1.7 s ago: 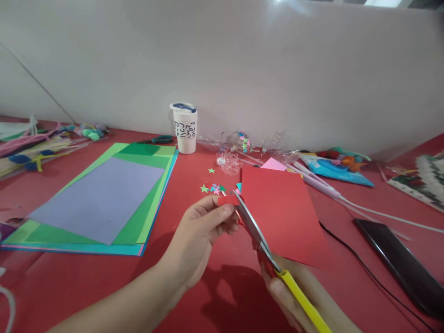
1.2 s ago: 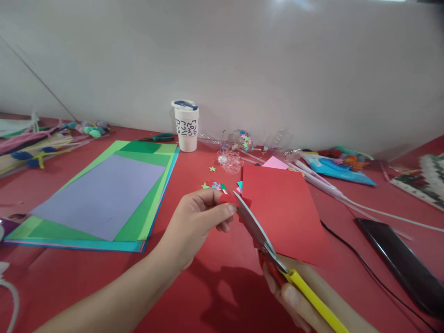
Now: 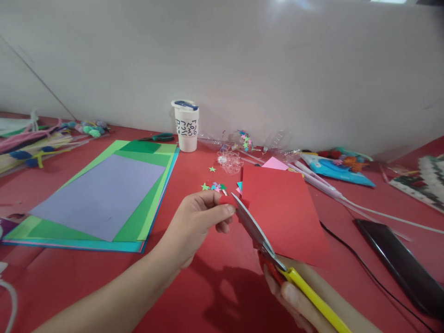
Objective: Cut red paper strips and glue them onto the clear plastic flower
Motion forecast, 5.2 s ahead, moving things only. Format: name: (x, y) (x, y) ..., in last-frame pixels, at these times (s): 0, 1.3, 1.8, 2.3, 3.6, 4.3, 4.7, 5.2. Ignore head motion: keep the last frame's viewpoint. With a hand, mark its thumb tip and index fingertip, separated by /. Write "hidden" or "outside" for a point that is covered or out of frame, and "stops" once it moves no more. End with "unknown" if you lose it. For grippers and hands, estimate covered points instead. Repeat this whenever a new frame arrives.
small red paper piece: (228, 201) (227, 198) (226, 198) (225, 199) (234, 208) (232, 202) stops
right hand: (274, 289)/(264, 276) (268, 270)/(281, 292) (271, 270)/(285, 292) (262, 276)/(280, 290) (283, 282)/(279, 286) (270, 278)/(268, 283) (274, 287)/(263, 279) (276, 292)/(266, 284)

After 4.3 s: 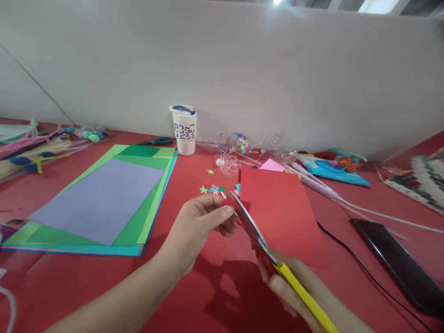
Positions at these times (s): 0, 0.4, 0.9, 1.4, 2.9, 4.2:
small red paper piece: (229, 203) (227, 204) (227, 206) (227, 206) (233, 213) (235, 216)
right hand: (267, 278)/(266, 284) (271, 287)/(262, 280) (273, 293)/(265, 285) (268, 279)/(256, 281) (273, 285)/(272, 289) (279, 283)/(255, 273)

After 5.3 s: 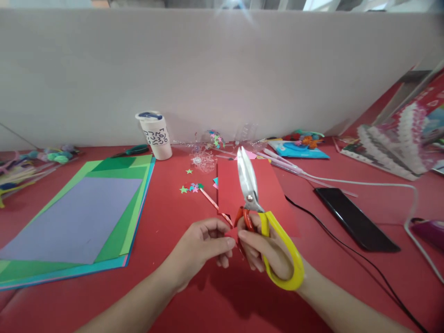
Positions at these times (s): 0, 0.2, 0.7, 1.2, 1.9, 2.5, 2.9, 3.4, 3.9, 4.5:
yellow-handled scissors: (258, 213) (256, 212) (257, 216) (248, 229) (239, 239) stops
small red paper piece: (232, 235) (232, 232) (233, 236) (206, 207) (197, 200) stops
left hand: (237, 237)/(231, 238) (232, 232)/(228, 237) (237, 237)/(234, 245) (205, 207)/(201, 215) (197, 200)/(196, 210) stops
right hand: (237, 229)/(246, 240) (235, 226)/(242, 236) (236, 232)/(242, 241) (241, 245)/(246, 251) (233, 259)/(243, 262) (233, 257)/(242, 261) (234, 254)/(243, 261) (231, 251)/(241, 263) (229, 254)/(237, 265) (230, 249)/(237, 260)

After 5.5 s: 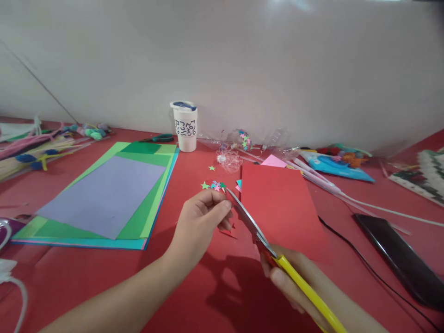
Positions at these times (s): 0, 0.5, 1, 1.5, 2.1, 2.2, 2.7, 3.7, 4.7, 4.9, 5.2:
small red paper piece: (230, 199) (232, 199) (233, 201) (236, 206) stops
left hand: (229, 203)/(229, 212) (233, 205)/(232, 218) (236, 207)/(235, 220) (237, 211)/(234, 226) (237, 211)/(235, 226) (238, 211)/(235, 226) (239, 212)/(235, 227) (239, 211)/(235, 226) (238, 211)/(233, 226) (238, 211)/(233, 225) (235, 212)/(230, 222)
right hand: (268, 267)/(274, 279) (268, 266)/(276, 278) (270, 269)/(274, 279) (271, 270)/(272, 283) (271, 273)/(263, 282) (268, 271)/(257, 278) (268, 271)/(259, 279) (267, 272)/(262, 282) (265, 270)/(270, 284) (263, 267)/(273, 290) (268, 264)/(269, 276)

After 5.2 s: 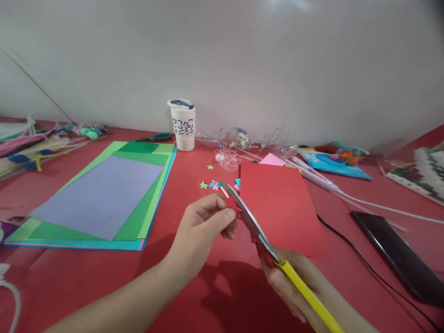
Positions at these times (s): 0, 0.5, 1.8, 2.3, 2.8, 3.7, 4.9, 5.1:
yellow-handled scissors: (275, 257) (294, 234) (296, 238) (276, 258) (275, 258) (274, 257) stops
small red paper piece: (234, 209) (264, 260) (257, 228) (231, 201) (233, 202) (233, 203) (234, 205) (235, 207)
left hand: (234, 211)/(228, 222) (259, 272)/(257, 281) (252, 228)/(249, 232) (228, 204)/(228, 210) (230, 205)/(230, 210) (231, 206)/(228, 213) (233, 206)/(232, 214) (234, 208)/(235, 217)
right hand: (267, 264)/(268, 276) (265, 250)/(272, 261) (285, 254)/(276, 263) (273, 287)/(267, 281) (272, 277)/(265, 279) (265, 268)/(268, 283) (270, 269)/(274, 280) (274, 275)/(278, 283)

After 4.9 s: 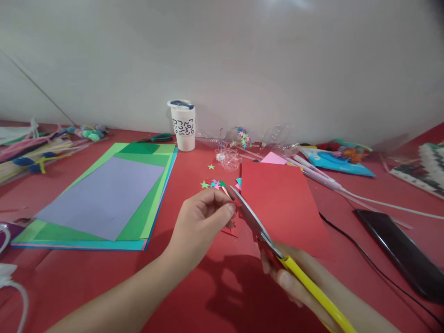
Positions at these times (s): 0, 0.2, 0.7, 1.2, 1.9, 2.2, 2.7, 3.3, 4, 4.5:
yellow-handled scissors: (277, 253) (279, 253) (278, 254) (275, 256) (274, 258) (274, 257) (276, 258) (290, 239) (299, 226) (291, 227)
small red paper piece: (235, 204) (236, 206) (237, 208) (238, 207) (238, 207) (238, 208) (237, 208) (246, 214) (270, 248) (267, 249)
left hand: (234, 205)/(233, 213) (235, 207)/(236, 216) (235, 208)/(233, 217) (238, 208)/(233, 221) (237, 208)/(233, 220) (237, 208)/(233, 220) (236, 210)/(232, 220) (245, 216)/(242, 226) (272, 246)/(267, 253) (269, 252)/(263, 255)
right hand: (272, 267)/(277, 278) (276, 273)/(280, 281) (275, 274)/(276, 279) (273, 273)/(278, 290) (264, 272)/(266, 287) (266, 268)/(266, 287) (267, 272)/(266, 284) (270, 249)/(280, 268) (270, 242)/(276, 251) (270, 249)/(270, 249)

